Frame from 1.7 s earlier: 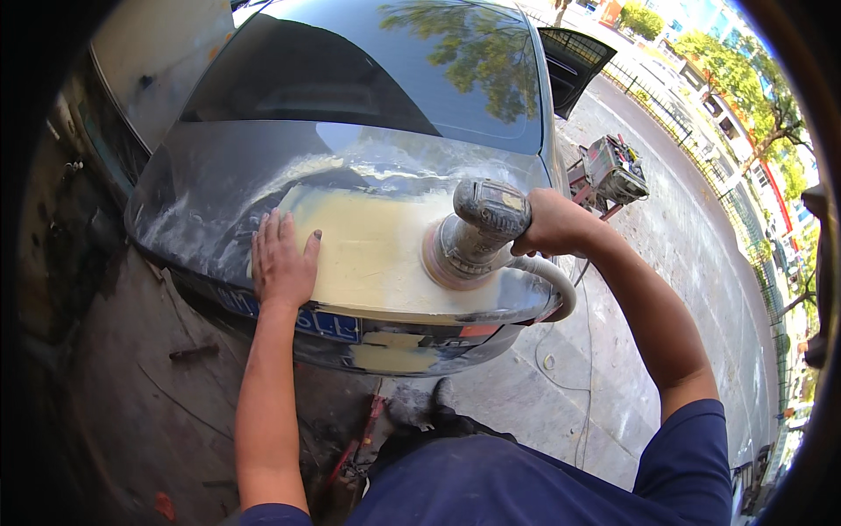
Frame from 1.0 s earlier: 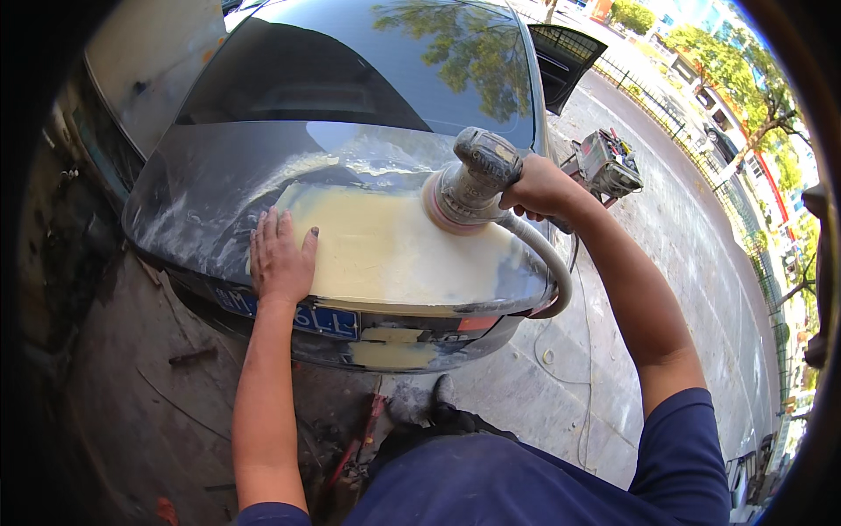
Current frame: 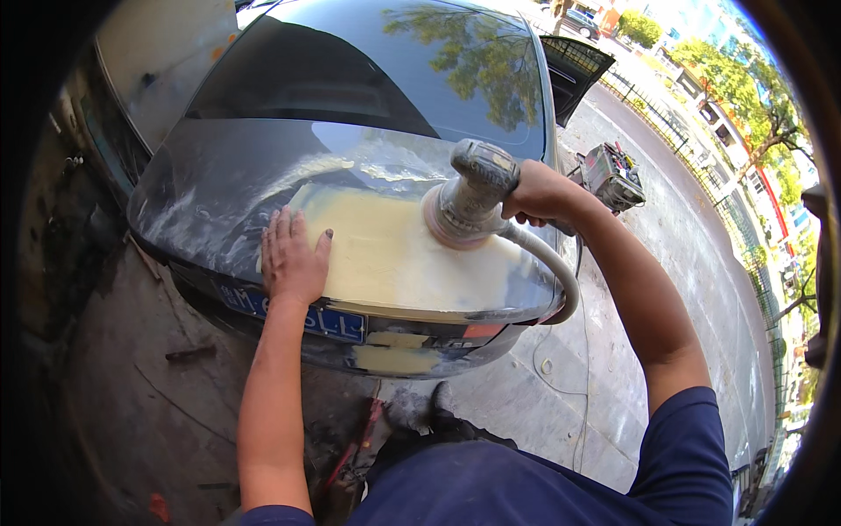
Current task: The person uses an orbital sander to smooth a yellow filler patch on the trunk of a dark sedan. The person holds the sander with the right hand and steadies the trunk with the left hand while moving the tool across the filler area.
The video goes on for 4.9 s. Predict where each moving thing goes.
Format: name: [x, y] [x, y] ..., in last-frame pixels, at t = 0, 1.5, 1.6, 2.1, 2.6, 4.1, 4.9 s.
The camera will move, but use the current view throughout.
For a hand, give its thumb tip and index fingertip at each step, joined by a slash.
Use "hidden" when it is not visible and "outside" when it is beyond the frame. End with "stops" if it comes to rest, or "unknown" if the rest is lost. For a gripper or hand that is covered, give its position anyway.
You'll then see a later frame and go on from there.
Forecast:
gray orbital sander with hose: [470, 197] [458, 195] [467, 197] [439, 195] [505, 197] [532, 221] [488, 221]
left hand: [326, 233]/[297, 211] [330, 235]/[299, 213] [330, 235]/[299, 212] [322, 238]/[294, 214] [323, 238]/[291, 214] [217, 237]/[212, 205] [216, 239]/[211, 205]
right hand: [509, 217]/[518, 215] [504, 206]/[510, 201] [508, 208]/[513, 203] [484, 205]/[492, 200] [542, 208]/[547, 203] [550, 246]/[555, 248] [512, 252]/[518, 252]

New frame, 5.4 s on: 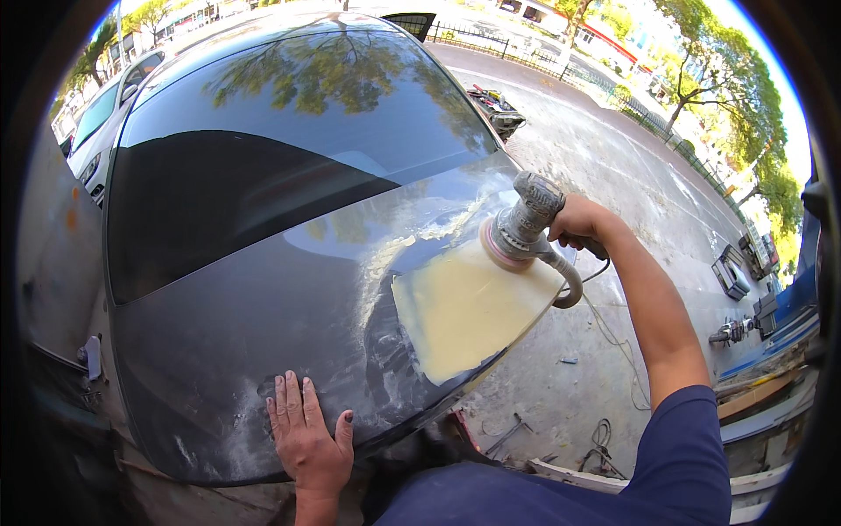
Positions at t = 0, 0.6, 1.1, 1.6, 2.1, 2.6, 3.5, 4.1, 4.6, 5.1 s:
gray orbital sander with hose: [523, 224] [522, 229] [506, 236] [490, 237] [498, 227] [483, 243] [443, 273] [423, 249] [427, 242] [428, 258]
right hand: [550, 237]/[556, 237] [552, 245]/[555, 241] [539, 253]/[543, 248] [527, 252]/[532, 247] [529, 243]/[535, 240] [523, 259]/[526, 253] [493, 283]/[494, 273] [471, 260]/[473, 253] [472, 255]/[478, 247] [474, 270]/[480, 263]

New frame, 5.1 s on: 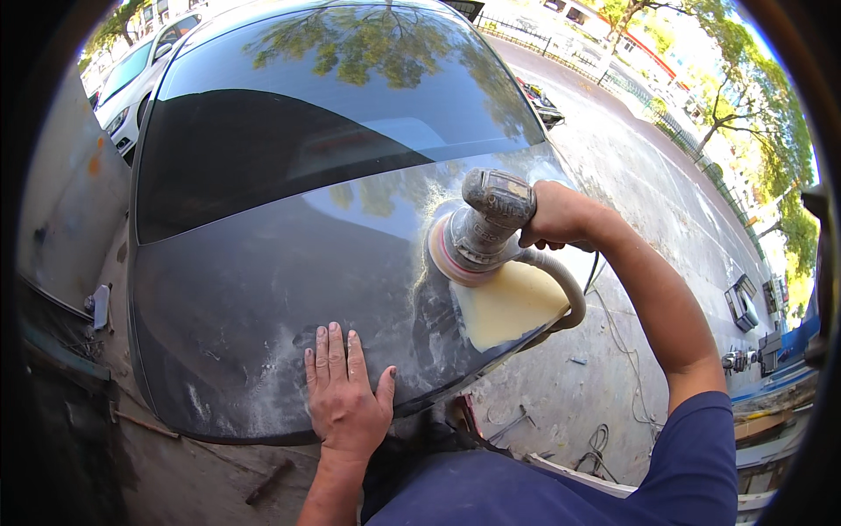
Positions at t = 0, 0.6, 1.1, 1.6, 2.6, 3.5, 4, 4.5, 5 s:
gray orbital sander with hose: [482, 229] [497, 253] [480, 246] [472, 255] [478, 289] [469, 304] [501, 276] [523, 273] [511, 296]
right hand: [525, 245]/[530, 241] [542, 274]/[547, 264] [523, 265]/[529, 259] [518, 276]/[523, 267] [526, 305]/[530, 287] [515, 315]/[522, 300] [544, 296]/[547, 284] [562, 301]/[568, 291] [558, 311]/[560, 301]

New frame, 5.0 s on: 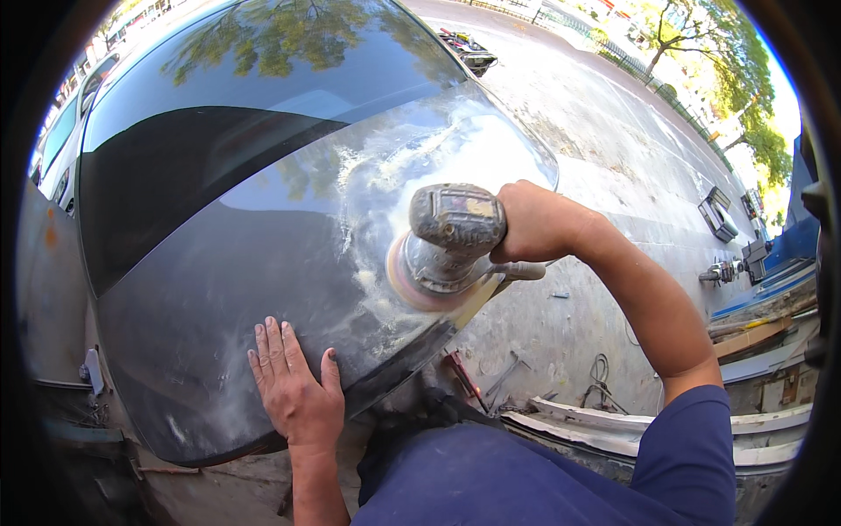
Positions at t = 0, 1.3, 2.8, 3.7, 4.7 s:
gray orbital sander with hose: [445, 246] [478, 285] [543, 198] [537, 202] [525, 207]
right hand: [501, 252]/[504, 240] [536, 285]/[539, 267] [581, 212]/[581, 205] [578, 214]/[578, 207] [570, 218]/[572, 213]

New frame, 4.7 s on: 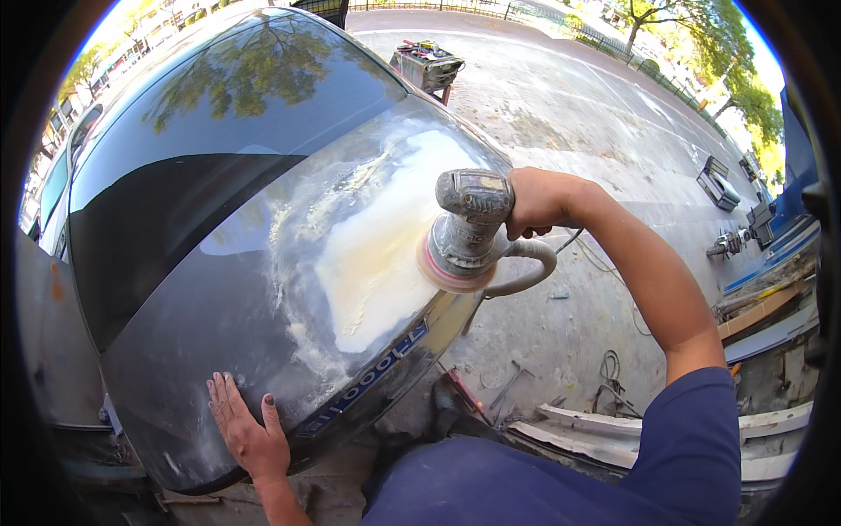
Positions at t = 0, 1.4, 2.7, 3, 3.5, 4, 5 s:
gray orbital sander with hose: [467, 229] [491, 166] [422, 185] [413, 200] [409, 197] [388, 209] [381, 251]
right hand: [520, 232]/[522, 226] [524, 174]/[529, 175] [465, 198]/[472, 194] [457, 208]/[466, 205] [454, 208]/[461, 205] [437, 220]/[444, 213] [433, 248]/[439, 243]

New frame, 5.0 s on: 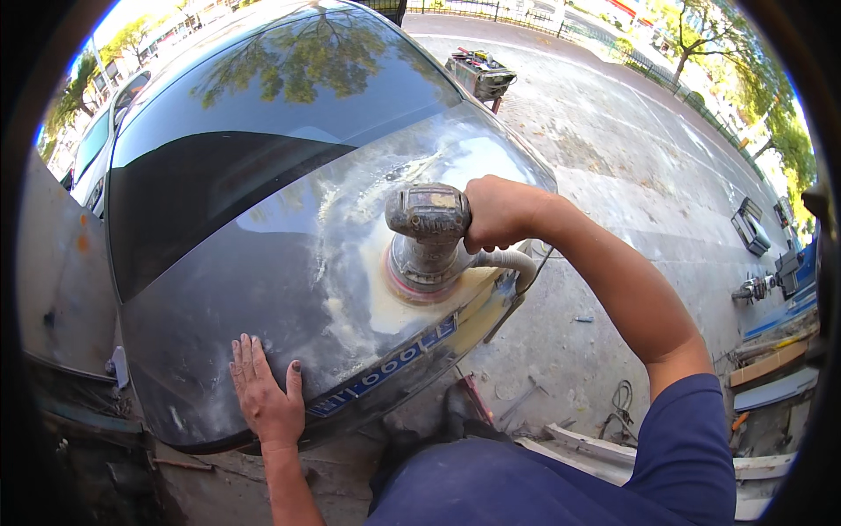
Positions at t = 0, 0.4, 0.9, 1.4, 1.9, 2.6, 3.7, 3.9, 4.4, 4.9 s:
gray orbital sander with hose: [426, 242] [427, 221] [424, 216] [412, 211] [400, 206] [398, 248] [385, 263] [362, 221] [339, 249] [403, 202]
right hand: [475, 245]/[482, 242] [473, 233]/[480, 231] [473, 228]/[478, 225] [459, 223]/[467, 219] [449, 217]/[457, 214] [449, 240]/[453, 236] [436, 251]/[438, 238] [411, 231]/[421, 223] [391, 250]/[397, 240] [449, 205]/[457, 204]

